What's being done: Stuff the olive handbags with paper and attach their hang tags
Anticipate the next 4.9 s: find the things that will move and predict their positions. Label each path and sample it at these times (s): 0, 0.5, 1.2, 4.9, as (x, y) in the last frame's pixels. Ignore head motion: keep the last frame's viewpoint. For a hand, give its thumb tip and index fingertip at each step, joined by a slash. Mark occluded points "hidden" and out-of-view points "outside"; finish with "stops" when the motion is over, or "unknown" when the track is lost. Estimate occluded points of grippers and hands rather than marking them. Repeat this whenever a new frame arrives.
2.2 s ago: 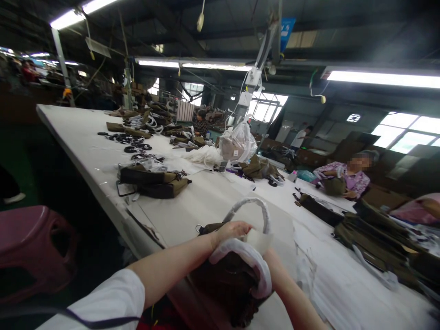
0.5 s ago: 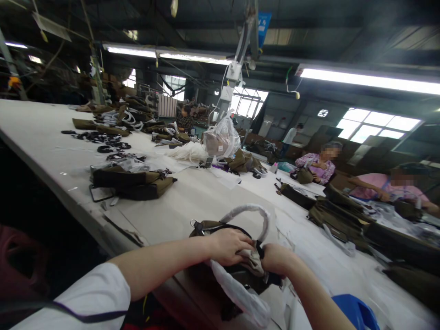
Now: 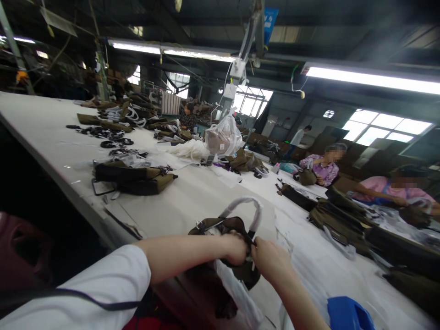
olive handbag with white-wrapped handles: (223, 266) (219, 265) (217, 258) (209, 254)
crumpled stuffing paper: (237, 240) (236, 233) (217, 232) (217, 232)
left hand: (244, 261)/(243, 257) (232, 239)/(235, 234) (216, 246)/(214, 248) (180, 228)/(186, 217)
right hand: (255, 247)/(254, 251) (248, 259)/(240, 250) (240, 249)/(239, 253) (248, 254)/(248, 247)

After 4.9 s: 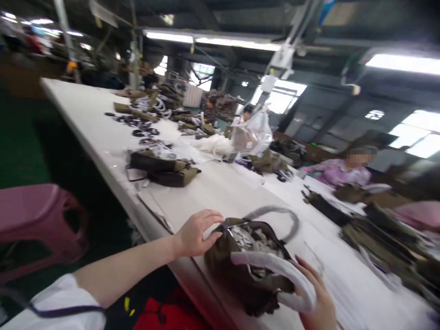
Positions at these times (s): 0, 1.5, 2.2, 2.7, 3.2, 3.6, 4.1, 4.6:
olive handbag with white-wrapped handles: (249, 266) (260, 282) (266, 293) (275, 287) (269, 280) (273, 289) (271, 296) (279, 271)
left hand: (220, 233)/(227, 222) (315, 311)/(295, 298) unknown

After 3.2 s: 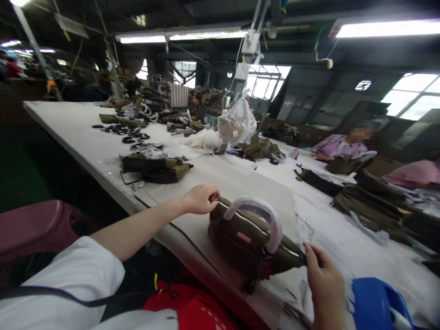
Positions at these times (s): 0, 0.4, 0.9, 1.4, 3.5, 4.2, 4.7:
olive handbag with white-wrapped handles: (249, 240) (242, 240) (239, 245) (241, 226) (242, 228) (237, 232) (241, 236)
strip of clear tape: hidden hidden hidden (400, 314) (259, 238) (253, 216) (261, 200)
left hand: (216, 205)/(218, 201) (251, 208)/(251, 206) (261, 234)/(255, 233) (252, 183)/(247, 184) (255, 186)/(247, 199) (262, 192)/(251, 204) (267, 189)/(262, 204)
right hand: (307, 247)/(306, 247) (271, 233)/(273, 227) (272, 238)/(271, 227) (400, 314)/(397, 315) (267, 248)/(269, 257) (264, 222)/(260, 225) (265, 199)/(266, 204)

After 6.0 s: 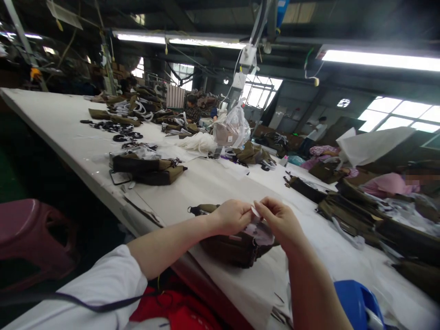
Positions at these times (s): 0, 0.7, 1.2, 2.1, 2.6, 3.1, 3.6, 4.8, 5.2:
olive handbag with white-wrapped handles: (230, 240) (228, 240) (235, 232) stops
brown hang tag with white label: hidden hidden hidden (310, 265) (311, 263) (303, 279) (255, 280) (223, 262) (194, 265)
left hand: (252, 213)/(249, 224) (263, 216)/(264, 216) (238, 206)/(238, 189) (189, 222)/(185, 226) (189, 223)/(186, 227) (211, 228)/(207, 235) (248, 262)/(242, 275) (204, 218)/(206, 222) (200, 215)/(201, 220)
right hand: (253, 202)/(258, 214) (264, 198)/(266, 204) (334, 262)/(327, 262) (315, 278)/(314, 266) (314, 271)/(317, 269) (300, 281)/(301, 267) (255, 277)/(259, 255) (231, 261)/(229, 255) (227, 254)/(226, 252)

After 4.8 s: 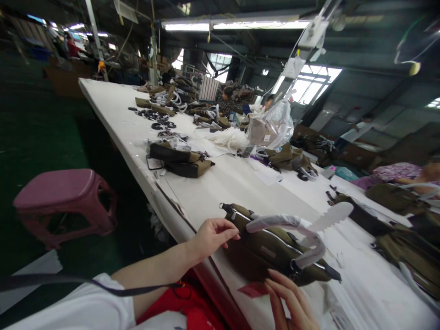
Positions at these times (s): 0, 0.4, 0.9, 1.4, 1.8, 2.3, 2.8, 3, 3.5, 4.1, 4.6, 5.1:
brown hang tag with white label: (254, 289) (223, 284) (215, 279) (208, 274) (203, 271) (241, 291) (247, 271) (251, 276) (252, 275) (250, 266) (249, 265) (251, 272)
right hand: (266, 292)/(263, 283) (261, 281)/(258, 276) (259, 277)/(257, 275) (270, 289)/(269, 287) (275, 281)/(273, 279) (296, 296)/(292, 301) (283, 302)/(276, 303) (276, 299)/(269, 313) (268, 299)/(263, 318) (262, 295)/(259, 315) stops

